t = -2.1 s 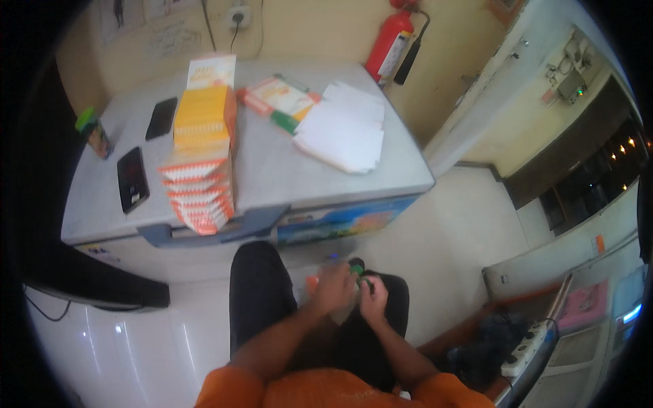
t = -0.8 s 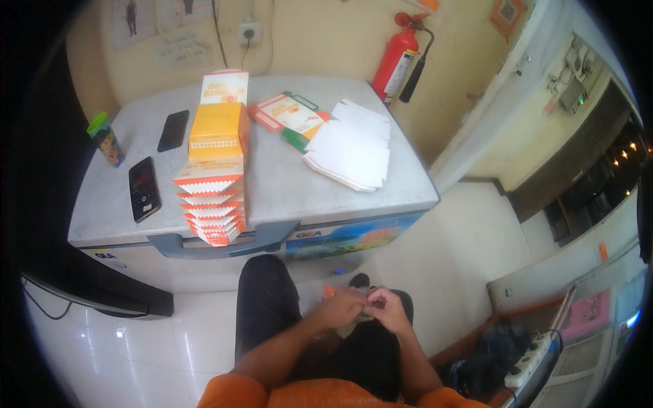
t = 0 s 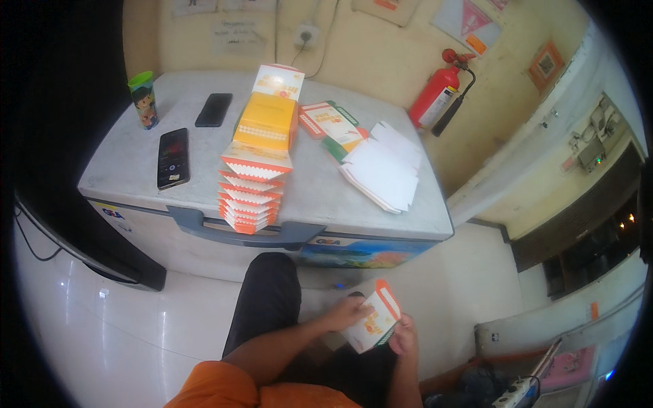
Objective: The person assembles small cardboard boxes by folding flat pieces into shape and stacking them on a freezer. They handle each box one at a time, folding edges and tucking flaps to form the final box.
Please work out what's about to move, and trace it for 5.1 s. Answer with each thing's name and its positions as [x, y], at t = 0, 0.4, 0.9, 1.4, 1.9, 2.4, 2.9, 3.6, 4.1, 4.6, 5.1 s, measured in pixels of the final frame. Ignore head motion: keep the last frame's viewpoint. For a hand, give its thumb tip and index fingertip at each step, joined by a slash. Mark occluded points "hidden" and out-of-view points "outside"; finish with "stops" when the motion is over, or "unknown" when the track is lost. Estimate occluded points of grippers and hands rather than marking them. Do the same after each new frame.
printed cardboard food box: [371, 319] [355, 310] [339, 312] [340, 311] [344, 317] [346, 311] [338, 302] [361, 326] [370, 309] [376, 317] [349, 290]
left hand: [372, 308]/[371, 308] [369, 326]/[368, 321] [372, 324]/[374, 315] [363, 305]/[364, 306] [364, 303]/[366, 301] [363, 306]/[367, 300] [355, 305]/[357, 295] [361, 302]/[361, 298] [361, 310]/[362, 301] [355, 329]/[369, 304] [330, 304]/[325, 278]
right hand: [395, 325]/[389, 311] [381, 312]/[380, 311] [371, 314]/[376, 314] [362, 314]/[369, 304] [371, 307]/[372, 302] [371, 310]/[371, 306] [355, 311]/[359, 296] [382, 309]/[374, 315] [378, 318]/[380, 304] [377, 316]/[372, 308] [349, 303]/[351, 282]

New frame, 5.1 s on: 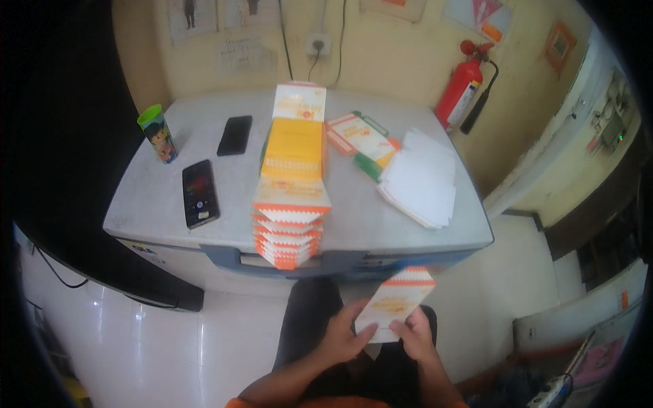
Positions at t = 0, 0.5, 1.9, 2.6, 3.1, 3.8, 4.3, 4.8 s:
printed cardboard food box: [393, 309] [386, 306] [369, 342] [401, 224] [291, 159] [286, 155] [292, 168] [290, 154]
left hand: [375, 325]/[368, 299] [377, 327]/[370, 305] [347, 333]/[352, 312] [326, 271]/[303, 229] [284, 235]/[274, 209] [283, 237]/[278, 209] [285, 245]/[278, 222] [283, 245]/[278, 209]
right hand: [393, 322]/[394, 300] [389, 328]/[387, 311] [381, 331]/[382, 279] [462, 269]/[437, 247] [318, 195]/[301, 172] [280, 162]/[282, 124] [274, 183]/[273, 138] [282, 149]/[283, 121]

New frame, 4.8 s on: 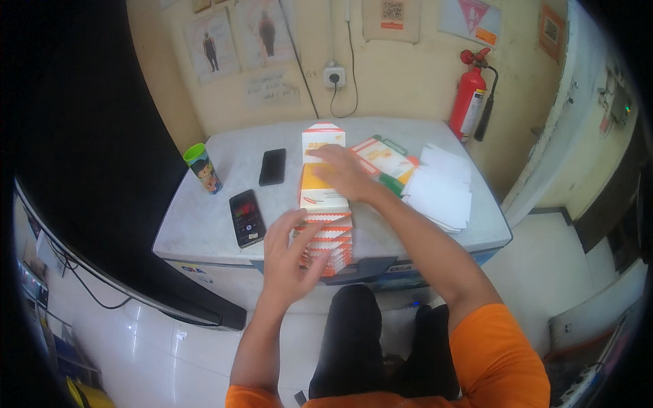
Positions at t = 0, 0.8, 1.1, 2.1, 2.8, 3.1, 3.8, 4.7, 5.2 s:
printed cardboard food box: [441, 186] [450, 188] [499, 241] [441, 333] [435, 329] [420, 332] [430, 328] [438, 324] [433, 319]
left hand: [323, 254]/[318, 225] [377, 352]/[380, 342] [406, 346]/[403, 326] [444, 332]/[444, 319] [438, 318]/[441, 320] [434, 315]/[436, 315] [438, 321]/[439, 318] [432, 310]/[427, 309] [426, 305]/[420, 304]
right hand: [316, 177]/[314, 153] [433, 196]/[430, 182] [496, 265]/[484, 253] [447, 318]/[454, 321] [441, 321]/[452, 308] [433, 326]/[441, 313] [443, 324]/[444, 322] [453, 317]/[451, 310] [448, 310]/[445, 305]

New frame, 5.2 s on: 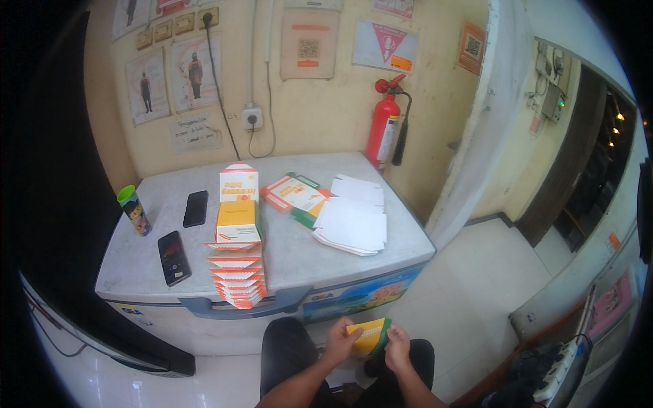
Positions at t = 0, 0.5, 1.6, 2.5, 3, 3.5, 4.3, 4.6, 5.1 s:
printed cardboard food box: [367, 341] [366, 336] [361, 350] [367, 355] [365, 360] [367, 347] [366, 382] [342, 356] [331, 369]
left hand: [361, 329]/[355, 329] [357, 325]/[353, 319] [361, 336]/[369, 334] [364, 339]/[371, 339] [368, 344]/[367, 349] [389, 383]/[386, 376] [366, 368]/[368, 368] stops
right hand: [387, 330]/[383, 326] [388, 332]/[388, 328] [372, 341]/[374, 338] [373, 343]/[375, 341] [379, 338]/[381, 340] [388, 359]/[389, 355] [387, 377]/[385, 372] [379, 370]/[379, 366] [379, 368]/[379, 365]

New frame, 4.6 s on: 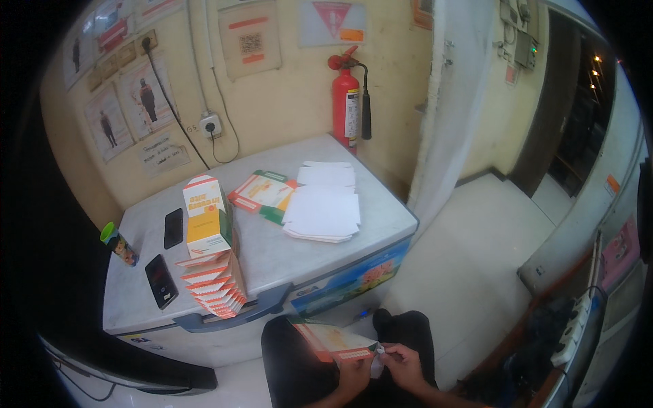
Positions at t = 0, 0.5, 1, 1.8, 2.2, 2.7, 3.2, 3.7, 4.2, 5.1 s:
printed cardboard food box: [342, 347] [333, 361] [332, 363] [327, 353] [331, 347] [352, 325] [347, 319] [361, 350] [371, 345] [368, 347]
left hand: [372, 356]/[373, 353] [373, 356]/[373, 352] [368, 356]/[368, 353] [364, 359]/[363, 353] [360, 354]/[359, 345] [352, 349]/[354, 341] [337, 346]/[338, 336] [376, 361]/[373, 345] [381, 347]/[374, 351] [381, 340]/[383, 339]
right hand: [382, 356]/[381, 352] [380, 354]/[380, 351] [379, 354]/[379, 351] [374, 350]/[378, 349] [370, 353]/[368, 347] [390, 330]/[388, 318] [385, 331]/[377, 327] [379, 355]/[378, 351] [388, 347]/[387, 345] [386, 340]/[386, 335]

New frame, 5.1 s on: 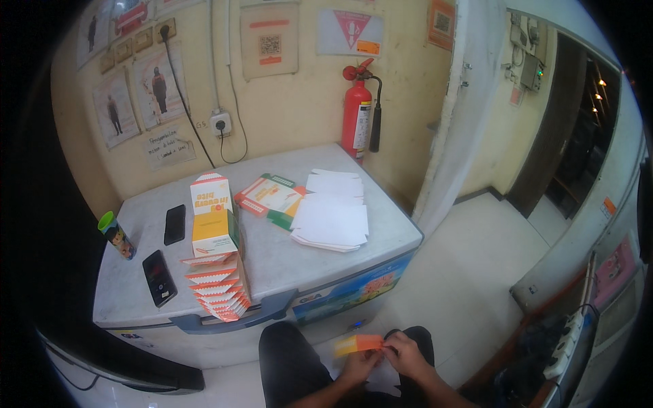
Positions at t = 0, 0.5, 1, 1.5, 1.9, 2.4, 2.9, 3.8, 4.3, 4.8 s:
printed cardboard food box: [365, 357] [362, 357] [361, 356] [361, 354] [358, 356] [353, 355] [379, 367] [371, 353] [363, 349] [365, 350]
left hand: [379, 351]/[381, 349] [384, 355]/[386, 350] [382, 356]/[384, 352] [381, 354]/[383, 350] [380, 355]/[380, 349] [372, 349]/[372, 345] [389, 375]/[394, 368] [365, 345]/[366, 341] [363, 343]/[359, 338] [360, 350]/[363, 349]
right hand: [384, 350]/[385, 345] [389, 351]/[389, 349] [386, 353]/[388, 352] [384, 350]/[390, 350] [382, 353]/[386, 353] [382, 355]/[378, 349] [386, 351]/[391, 350] [383, 342]/[380, 337] [377, 342]/[380, 339] [368, 354]/[369, 347]

